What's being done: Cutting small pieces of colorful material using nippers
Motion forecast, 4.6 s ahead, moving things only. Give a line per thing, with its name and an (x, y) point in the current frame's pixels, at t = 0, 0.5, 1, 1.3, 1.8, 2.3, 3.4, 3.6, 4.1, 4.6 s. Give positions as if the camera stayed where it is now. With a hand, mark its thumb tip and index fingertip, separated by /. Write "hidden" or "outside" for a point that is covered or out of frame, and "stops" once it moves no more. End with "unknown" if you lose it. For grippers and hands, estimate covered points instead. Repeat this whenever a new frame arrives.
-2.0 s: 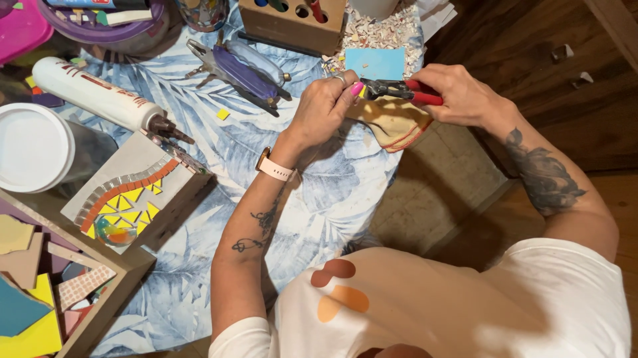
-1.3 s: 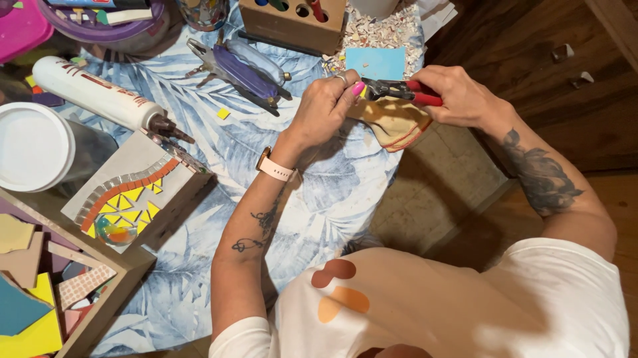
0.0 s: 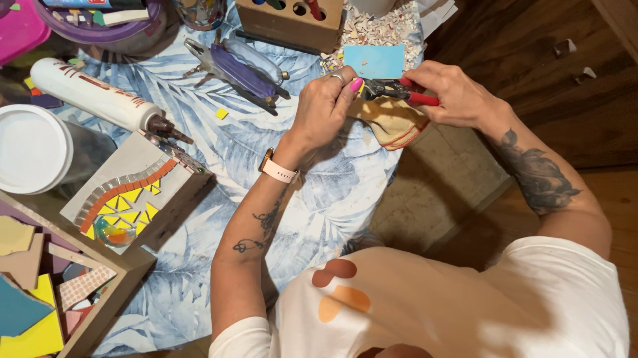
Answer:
red-handled tile nippers: (393, 89) (393, 89) (394, 90) (409, 65) (407, 84) (414, 87) (419, 96) (414, 97) (416, 97) (358, 103)
small yellow tile piece: (361, 87) (360, 88) (361, 89) (356, 79) (364, 89) (372, 101) (373, 97) (370, 99) (372, 103) (328, 103)
left hand: (356, 81)/(346, 98) (356, 82)/(345, 98) (356, 82)/(347, 101) (351, 74)/(350, 98) (357, 86)/(366, 102) (364, 97)/(366, 115) (366, 97)/(371, 114) (363, 96)/(367, 113) (368, 106)/(372, 116) (327, 107)/(329, 101)
right hand: (417, 99)/(404, 80) (415, 100)/(404, 83) (425, 99)/(423, 97) (398, 86)/(417, 91) (366, 99)/(378, 90) (369, 105)/(385, 94) (367, 100)/(392, 89) (364, 101)/(387, 90) (365, 108)/(388, 98) (349, 130)/(364, 104)

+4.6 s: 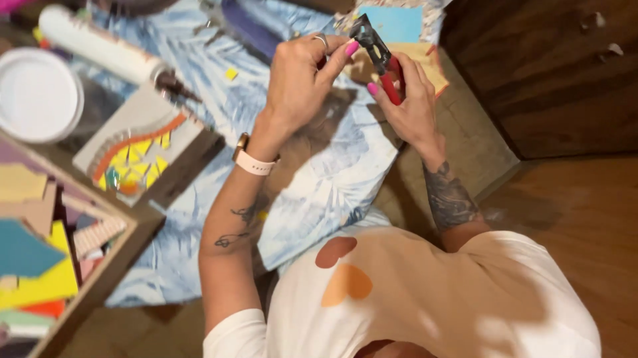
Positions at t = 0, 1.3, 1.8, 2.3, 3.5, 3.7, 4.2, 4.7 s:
red-handled tile nippers: (380, 58) (344, 95) stops
small yellow tile piece: (355, 42) (271, 216) (288, 197) (284, 197) (281, 203) stops
clear-handled glass cutter: hidden hidden hidden hidden (300, 189) (300, 185) (306, 182) (326, 163)
left hand: (354, 46)/(354, 44) (264, 230)/(261, 221) (277, 206)/(275, 201) (275, 202)/(269, 198) (244, 242)/(223, 244) (249, 239)/(225, 240) (243, 241)/(227, 239) (243, 231)/(233, 227)
right hand: (370, 83)/(388, 56) (236, 187)/(226, 173) (232, 82)/(234, 73) (259, 67)/(261, 65) (285, 207)/(287, 197) (287, 204)/(291, 196) (297, 191)/(289, 183) (315, 182)/(316, 172)

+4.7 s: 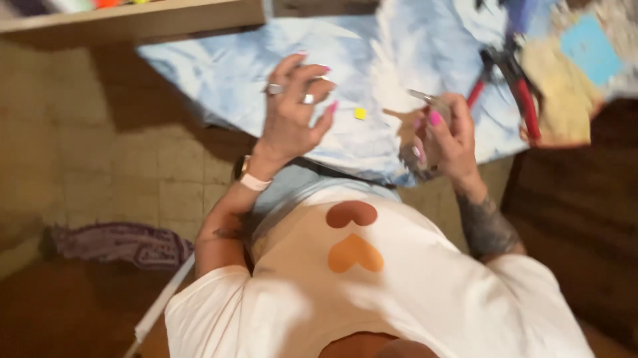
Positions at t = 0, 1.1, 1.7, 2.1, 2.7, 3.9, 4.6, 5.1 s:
clear-handled glass cutter: (441, 111) (387, 132) (385, 130) (383, 123) (378, 120) (405, 69) (414, 88) (430, 71)
left hand: (335, 100)/(329, 87) (364, 132)/(357, 87) (367, 141)/(358, 90) (370, 135)/(362, 87) (365, 138)/(359, 90) (370, 120)/(350, 96) (375, 130)/(366, 117) (363, 125)/(353, 97)
right hand: (431, 116)/(434, 109) (381, 141)/(389, 122) (378, 139)/(389, 129) (378, 132)/(391, 131) (371, 131)/(388, 128) (395, 80)/(415, 71) (494, 31)/(511, 39) (413, 86)/(435, 82)

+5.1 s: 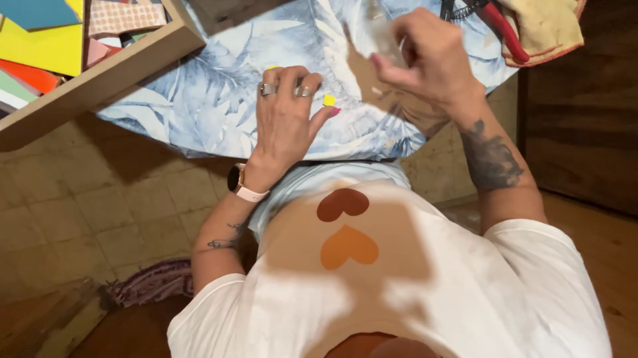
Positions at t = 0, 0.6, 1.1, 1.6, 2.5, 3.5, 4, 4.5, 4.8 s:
small yellow tile piece: (329, 99) (329, 99) (329, 87) (328, 70) (326, 29) (325, 46) (328, 52) stops
clear-handled glass cutter: (381, 35) (371, 98) (377, 51) stops
black-handled pliers: hidden hidden hidden hidden (401, 41) (389, 65) (390, 70) stops
left hand: (336, 109)/(315, 85) (319, 109)/(311, 90) (333, 107)/(325, 103) (330, 71)/(323, 66) (317, 19)/(319, 14) (310, 22)/(314, 26) (321, 36)/(314, 68) (319, 42)/(313, 71) (317, 43)/(311, 76)
right hand: (373, 52)/(394, 41) (376, 106)/(382, 89) unknown

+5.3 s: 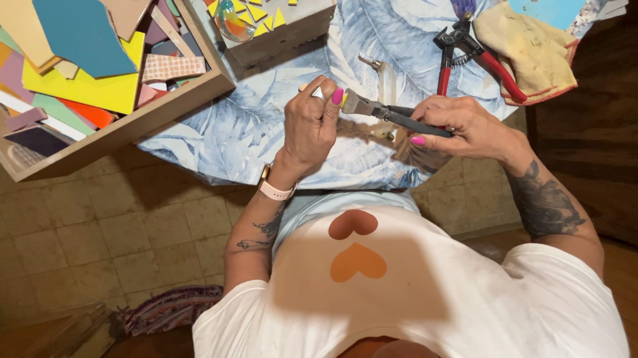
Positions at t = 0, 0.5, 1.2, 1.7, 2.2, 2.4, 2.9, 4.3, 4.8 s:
small yellow tile piece: (344, 98) (347, 98) (344, 97) (328, 104) (321, 104) (329, 101) (333, 97) (349, 108) (344, 108)
black-handled pliers: (397, 115) (403, 110) (398, 111) (419, 105) (411, 28) stops
left hand: (336, 91)/(332, 114) (341, 92)/(337, 113) (335, 92)/(335, 116) (315, 96)/(311, 119) (308, 99)/(306, 121) (316, 96)/(319, 113) (320, 94)/(320, 118) (336, 101)/(346, 129) (340, 93)/(345, 103)
right hand: (413, 138)/(431, 140) (419, 122)/(411, 88) (422, 130)/(415, 112) (442, 130)/(438, 134) (411, 57)/(424, 52) (379, 75)/(379, 74) (339, 102)/(336, 102) (351, 115)/(351, 99) (354, 113)/(370, 95)

